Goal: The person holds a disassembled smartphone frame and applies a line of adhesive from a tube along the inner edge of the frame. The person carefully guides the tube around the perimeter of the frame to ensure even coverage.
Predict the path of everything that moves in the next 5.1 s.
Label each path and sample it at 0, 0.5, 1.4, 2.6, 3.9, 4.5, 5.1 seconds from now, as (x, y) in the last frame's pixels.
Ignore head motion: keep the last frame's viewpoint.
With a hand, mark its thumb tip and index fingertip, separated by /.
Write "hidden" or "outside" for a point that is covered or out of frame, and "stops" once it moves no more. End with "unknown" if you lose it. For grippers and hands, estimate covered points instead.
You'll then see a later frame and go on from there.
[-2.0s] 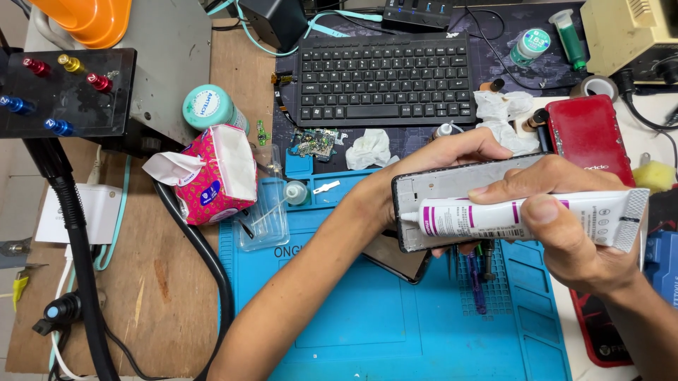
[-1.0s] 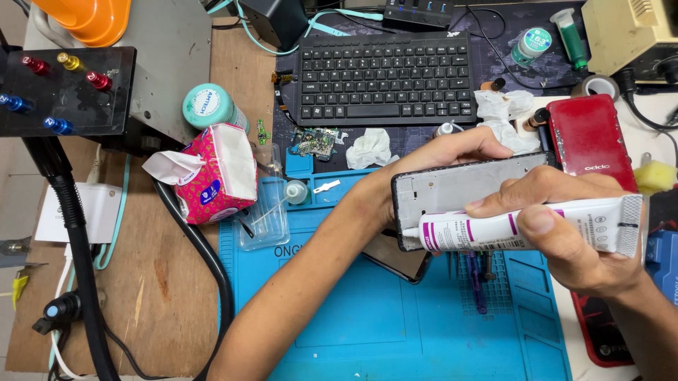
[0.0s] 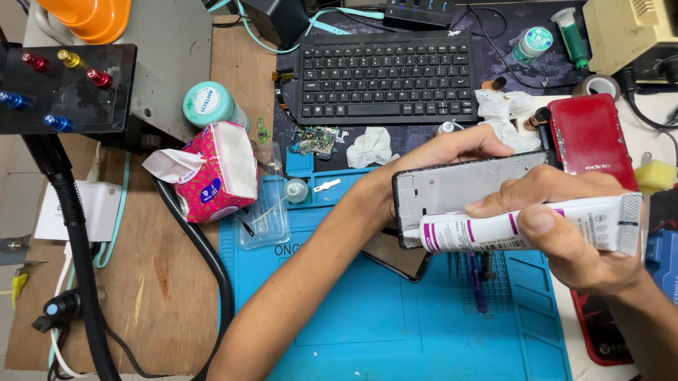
gray smartphone frame with black rim: (472, 198) (473, 198) (475, 201) (486, 167) (503, 203) stops
white and purple adhesive tube: (522, 228) (521, 234) (528, 238) (555, 261) (537, 286) stops
left hand: (509, 150)/(501, 166) (508, 151)/(501, 171) (509, 154)/(503, 177) (482, 104)/(550, 143) (510, 135)/(548, 162) stops
right hand: (522, 209)/(478, 209) (517, 214)/(476, 212) (519, 214)/(481, 221) (583, 274)/(535, 227) (539, 291)/(512, 246) (545, 281)/(513, 244) (545, 282)/(514, 242)

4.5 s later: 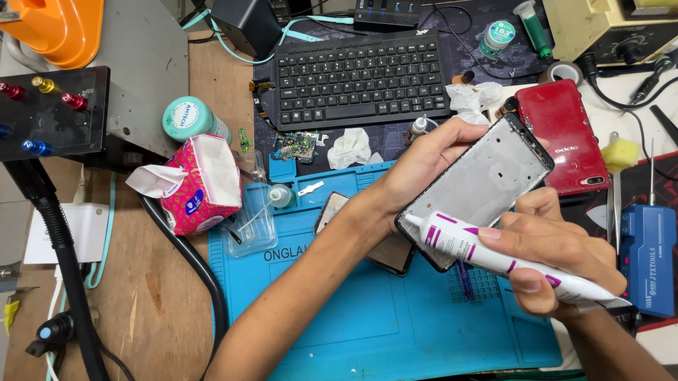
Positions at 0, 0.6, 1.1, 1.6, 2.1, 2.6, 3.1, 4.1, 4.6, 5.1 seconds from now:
white and purple adhesive tube: (512, 265) (511, 265) (516, 260) (520, 260) (520, 260) (519, 263) (524, 259) stops
right hand: (515, 263)/(485, 230) (515, 264)/(486, 228) (519, 261)/(486, 226) (522, 255)/(492, 225) (523, 260)/(491, 226) (520, 260)/(491, 229) (525, 258)/(495, 227) (536, 249)/(498, 221) stops

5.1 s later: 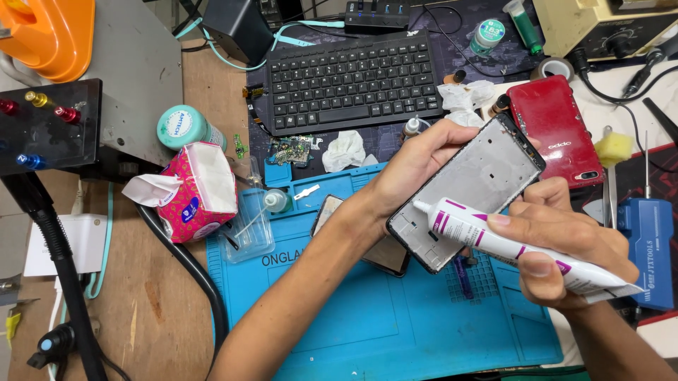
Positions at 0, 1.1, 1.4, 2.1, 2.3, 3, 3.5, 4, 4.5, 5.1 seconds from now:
gray smartphone frame with black rim: (466, 194) (465, 195) (466, 195) (468, 196) (468, 198) (407, 215) (405, 237) (406, 243) stops
white and purple adhesive tube: (520, 251) (530, 245) (535, 242) (539, 240) (541, 242) (540, 220) (512, 226) (511, 229) (507, 230) (506, 236)
left hand: (465, 127)/(500, 149) (465, 128)/(502, 153) (468, 129)/(506, 158) (469, 129)/(507, 162) (473, 131)/(509, 167) (396, 159)/(459, 154) (392, 189)/(451, 199) (393, 194)/(455, 206) (393, 194)/(447, 208) (396, 195)/(455, 184)
right hand: (526, 241)/(491, 217) (532, 233)/(501, 207) (536, 236)/(509, 209) (541, 230)/(513, 206) (542, 234)/(515, 209) (555, 224)/(515, 182) (521, 226)/(492, 192) (519, 233)/(492, 196) (517, 235)/(487, 201) (516, 235)/(481, 205)

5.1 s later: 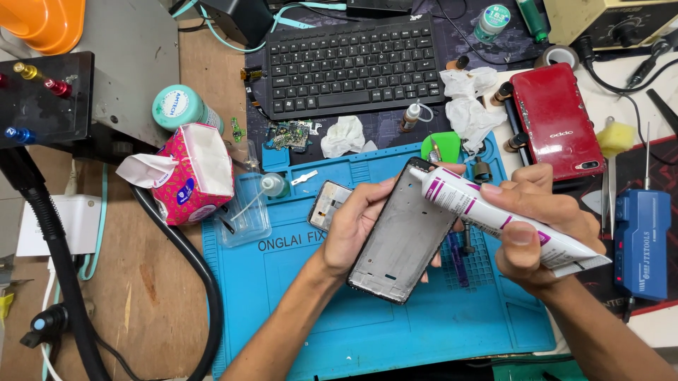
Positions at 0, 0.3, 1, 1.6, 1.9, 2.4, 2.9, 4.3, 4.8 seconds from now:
gray smartphone frame with black rim: (405, 231) (405, 231) (401, 215) (403, 218) (403, 218) (403, 219) stops
white and purple adhesive tube: (504, 221) (508, 221) (445, 258) (450, 255) (449, 254) (453, 250) (456, 250) (460, 257) (464, 250)
left hand: (395, 178)/(455, 168) (395, 181)/(456, 170) (379, 167)/(415, 185) (387, 172)/(434, 186) (384, 172)/(427, 185) (386, 173)/(431, 185) (386, 172)/(431, 187) (388, 175)/(434, 175) (392, 174)/(447, 163)
right hand: (515, 219)/(481, 191) (519, 222)/(485, 191) (447, 261)/(424, 232) (454, 257)/(433, 230) (452, 256)/(431, 229) (454, 252)/(435, 224) (458, 252)/(439, 224) (460, 257)/(439, 229) (468, 253)/(446, 223)

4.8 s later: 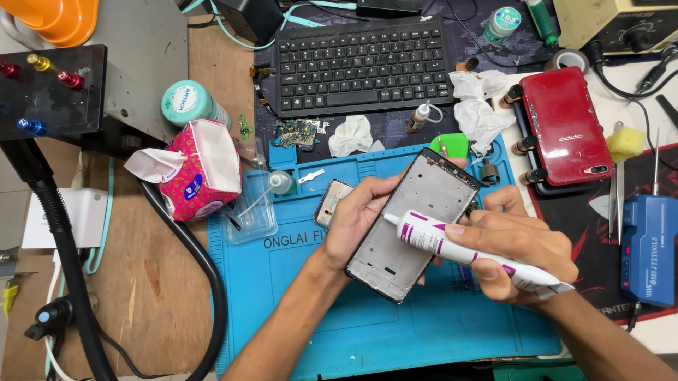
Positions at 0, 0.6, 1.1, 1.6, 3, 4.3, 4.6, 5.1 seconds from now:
white and purple adhesive tube: (475, 253) (477, 255) (482, 253) (480, 256) (490, 250) (497, 249) stops
left hand: (401, 176)/(457, 166) (402, 180)/(457, 169) (401, 180)/(457, 186) (401, 179)/(458, 170) (403, 184)/(459, 191) (401, 187)/(453, 179) stops
right hand: (478, 255)/(455, 226) (483, 257)/(459, 228) (486, 254)/(463, 224) (484, 257)/(460, 228) (494, 251)/(473, 220) (503, 246)/(479, 217) stops

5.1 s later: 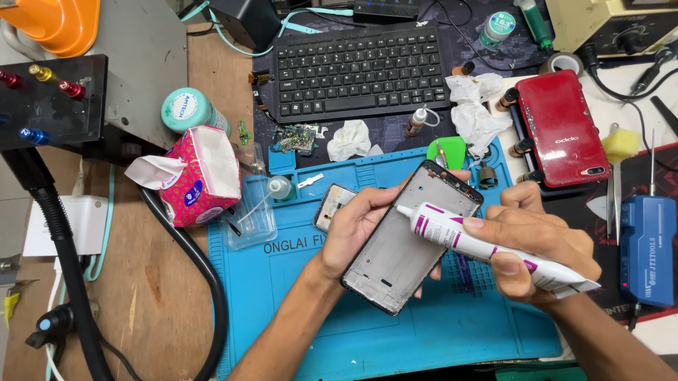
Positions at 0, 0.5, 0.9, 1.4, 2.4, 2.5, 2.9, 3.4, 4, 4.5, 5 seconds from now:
white and purple adhesive tube: (495, 249) (496, 249) (527, 229) (526, 228) (526, 230) (523, 231) (522, 231) (521, 234) (521, 235) (518, 235) (514, 239)
left hand: (398, 189)/(447, 183) (399, 189)/(451, 185) (402, 192)/(453, 189) (401, 192)/(451, 187) (401, 192)/(452, 188) (401, 192)/(455, 185) (402, 190)/(459, 180) (401, 190)/(461, 180) (403, 191)/(458, 179) stops
right hand: (501, 245)/(475, 219) (502, 247)/(477, 218) (538, 232)/(503, 195) (538, 228)/(502, 191) (535, 222)/(502, 190) (527, 220)/(500, 198) (527, 225)/(497, 199) (523, 230)/(499, 206) (526, 228)/(501, 204) (521, 224)/(492, 206) (518, 230)/(487, 211)

